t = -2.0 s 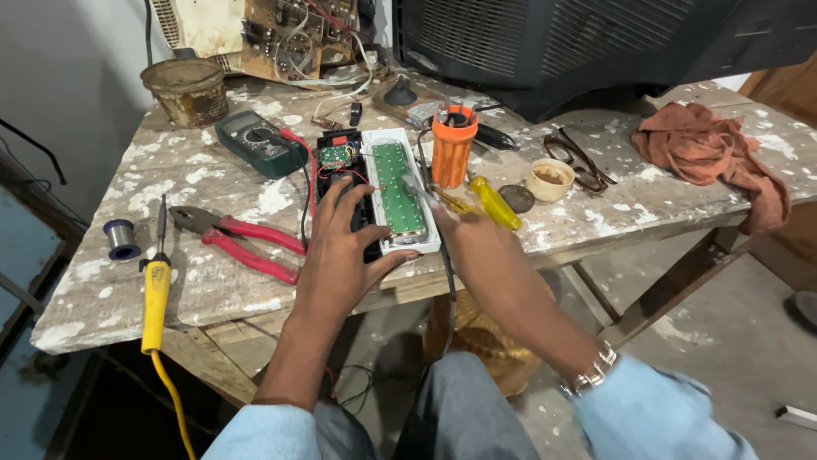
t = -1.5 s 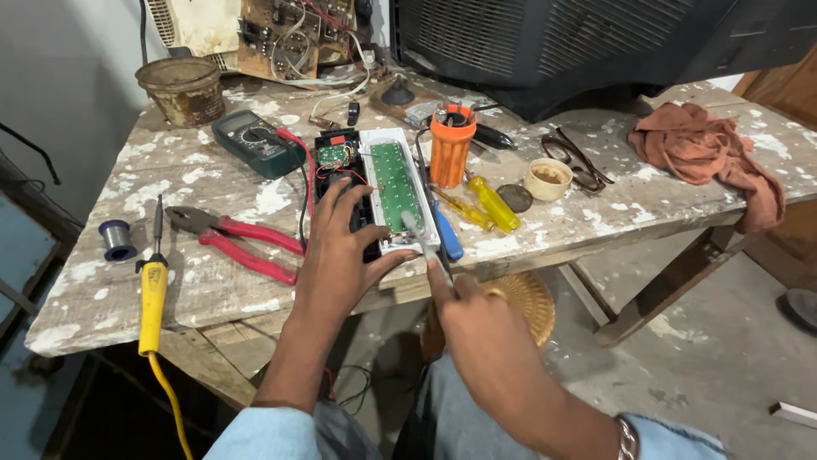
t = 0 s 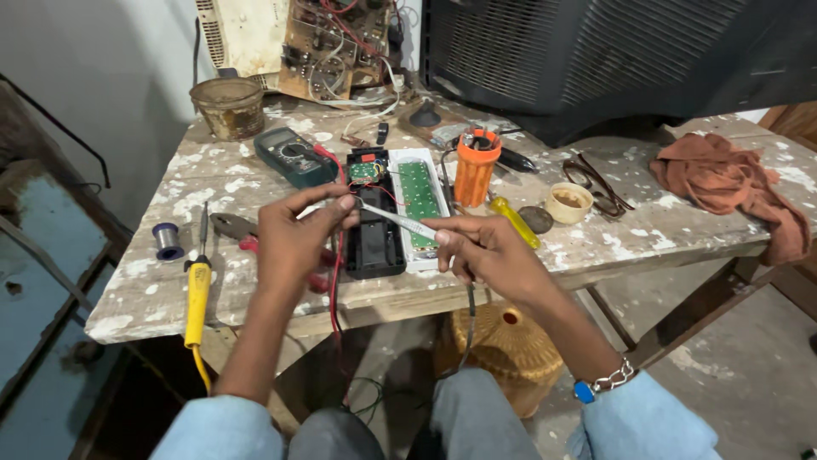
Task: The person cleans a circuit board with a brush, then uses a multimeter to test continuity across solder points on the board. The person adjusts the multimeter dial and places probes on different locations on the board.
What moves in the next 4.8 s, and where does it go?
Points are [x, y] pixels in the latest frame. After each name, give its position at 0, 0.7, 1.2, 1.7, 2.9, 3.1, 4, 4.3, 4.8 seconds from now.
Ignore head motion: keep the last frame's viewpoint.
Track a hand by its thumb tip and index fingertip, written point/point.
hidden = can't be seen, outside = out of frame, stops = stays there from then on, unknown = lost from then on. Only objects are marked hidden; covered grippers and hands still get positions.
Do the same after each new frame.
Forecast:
metal tweezers: [402, 221] [299, 155] [269, 177] [269, 194] [277, 190] stops
small dark cleaning wad: [355, 201] hidden hidden hidden [226, 171] stops
red test probe with lead: hidden hidden hidden hidden hidden hidden [377, 408] [388, 400] [408, 340]
left hand: [345, 202]/[343, 188] [269, 208]/[261, 201] [212, 187]/[216, 184] [225, 183]/[236, 171] [344, 285]/[334, 272] [337, 291]/[330, 280] [321, 170]/[336, 183] [372, 244]/[390, 247] [247, 161]/[264, 155]
right hand: [441, 234]/[420, 221] [344, 134]/[331, 117] [315, 196]/[319, 177] [302, 217]/[305, 217] [366, 250]/[363, 239] [359, 257]/[360, 248] [346, 230]/[350, 249] [352, 166]/[351, 193] [349, 245]/[353, 257]

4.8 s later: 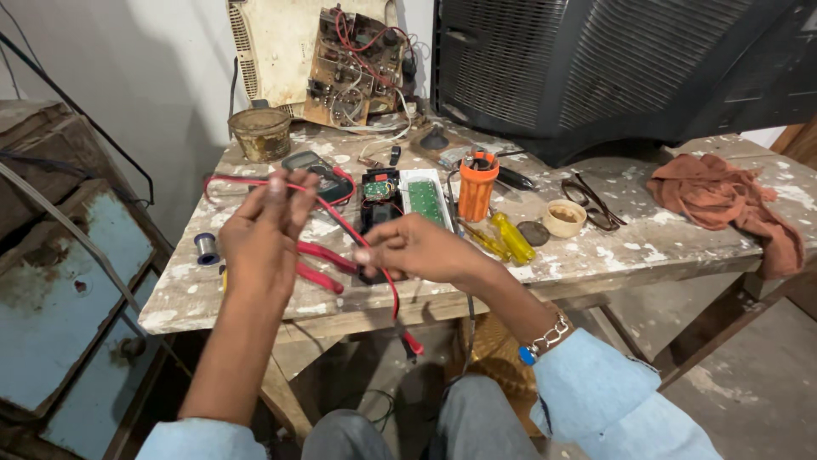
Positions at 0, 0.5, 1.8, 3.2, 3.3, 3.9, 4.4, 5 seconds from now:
red test probe with lead: [412, 342] hidden [323, 172] [453, 200] [449, 205] [450, 233] stops
black test probe with lead: [406, 345] hidden [364, 155] [391, 218] [395, 217] [412, 221] stops
left hand: [275, 182]/[289, 176] [241, 207]/[253, 209] [333, 137]/[359, 115] [390, 225]/[386, 214] [398, 222]/[395, 213] [407, 228]/[403, 226] [409, 235]/[406, 230] [410, 240]/[409, 235]
right hand: [360, 254]/[365, 267] [409, 226]/[415, 224] [372, 248]/[374, 225] [455, 218]/[447, 197] [454, 225]/[446, 204] [455, 246]/[450, 229] stops

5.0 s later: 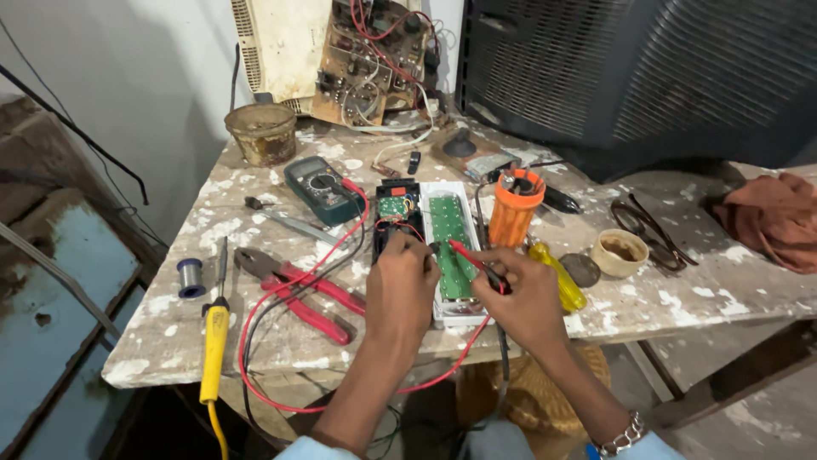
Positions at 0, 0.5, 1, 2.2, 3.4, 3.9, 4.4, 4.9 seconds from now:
dark green multimeter: [323, 189] [323, 189] [323, 189] [317, 173] [346, 143] [354, 143] stops
red test probe with lead: [474, 261] [485, 249] [455, 205] [426, 170] hidden hidden hidden hidden
left hand: [430, 265]/[429, 259] [439, 262]/[435, 254] [418, 234]/[427, 237] [357, 191]/[282, 176] [350, 158]/[333, 143] [355, 165]/[341, 162] [357, 164]/[346, 166] [358, 164]/[353, 164]
right hand: [480, 279]/[475, 257] [489, 281]/[480, 253] [438, 239]/[442, 231] [414, 211]/[413, 192] [369, 192]/[361, 171] stops

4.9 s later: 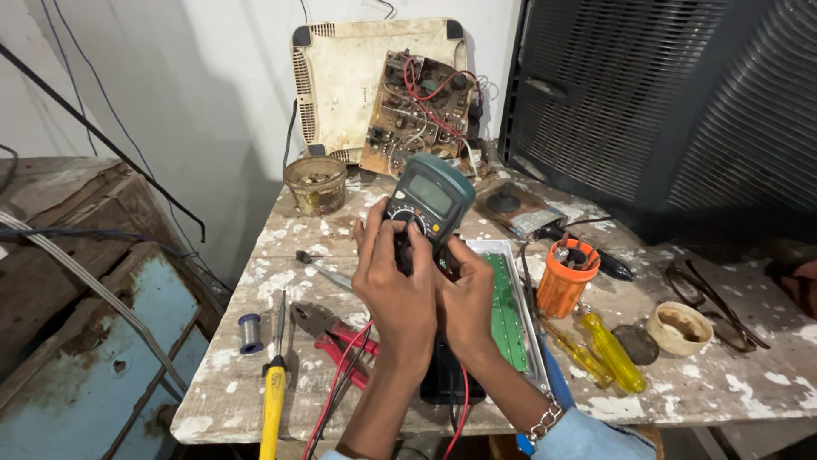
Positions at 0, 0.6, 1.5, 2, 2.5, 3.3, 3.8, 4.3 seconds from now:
dark green multimeter: [419, 216] [430, 202] [404, 229] [364, 262] [371, 295] [384, 302] [381, 308] [377, 316]
red test probe with lead: hidden hidden [446, 262] [422, 247] [447, 256] [487, 268] [490, 282] [502, 291]
black test probe with lead: hidden hidden hidden hidden hidden [512, 323] [505, 353] [521, 347]
left hand: [413, 231]/[407, 230] [416, 225]/[412, 219] [407, 236]/[374, 202] [371, 259]/[348, 253] [377, 295]/[357, 283] [390, 303]/[360, 293] [389, 305]/[361, 312] [383, 308]/[355, 307]
right hand: [415, 256]/[417, 233] [423, 244]/[430, 216] [409, 259]/[404, 244] [408, 277]/[406, 257] [438, 291]/[433, 271] [511, 329]/[487, 306] [501, 334]/[485, 314] [527, 342]/[512, 332]

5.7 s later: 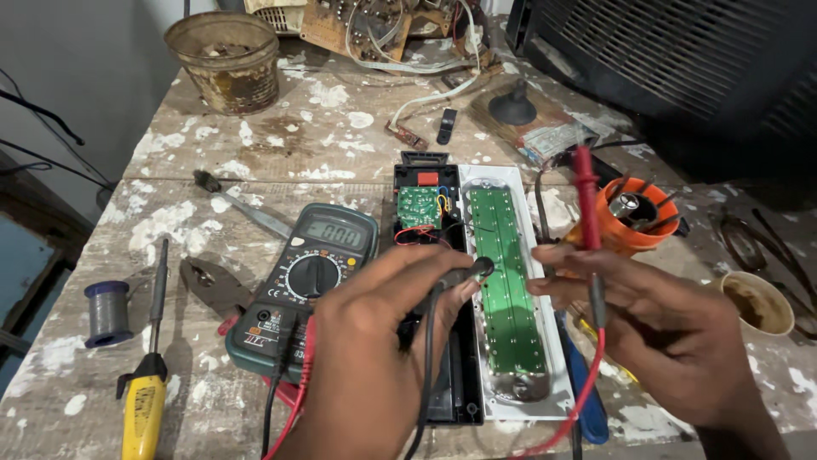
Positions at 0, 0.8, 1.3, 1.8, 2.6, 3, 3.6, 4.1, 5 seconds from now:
red test probe with lead: [590, 217] [554, 281] [554, 284] [551, 284] [548, 283] [545, 280] [544, 280] [548, 279] [551, 281]
black test probe with lead: [465, 275] [479, 288] [482, 292] stops
left hand: [456, 288]/[457, 258] [456, 312]/[476, 261] [461, 319]/[475, 269] [456, 335]/[479, 277] [456, 336]/[474, 277] [457, 337]/[475, 279] [456, 340]/[474, 281] [462, 329]/[473, 282] [462, 335]/[474, 281]
right hand: [589, 309]/[565, 256] [588, 281]/[569, 271] [580, 281]/[561, 283] [586, 284]/[572, 275] [583, 284]/[567, 276] [580, 282]/[562, 277] [578, 283]/[560, 281] [582, 282]/[565, 277] [588, 277]/[571, 276]

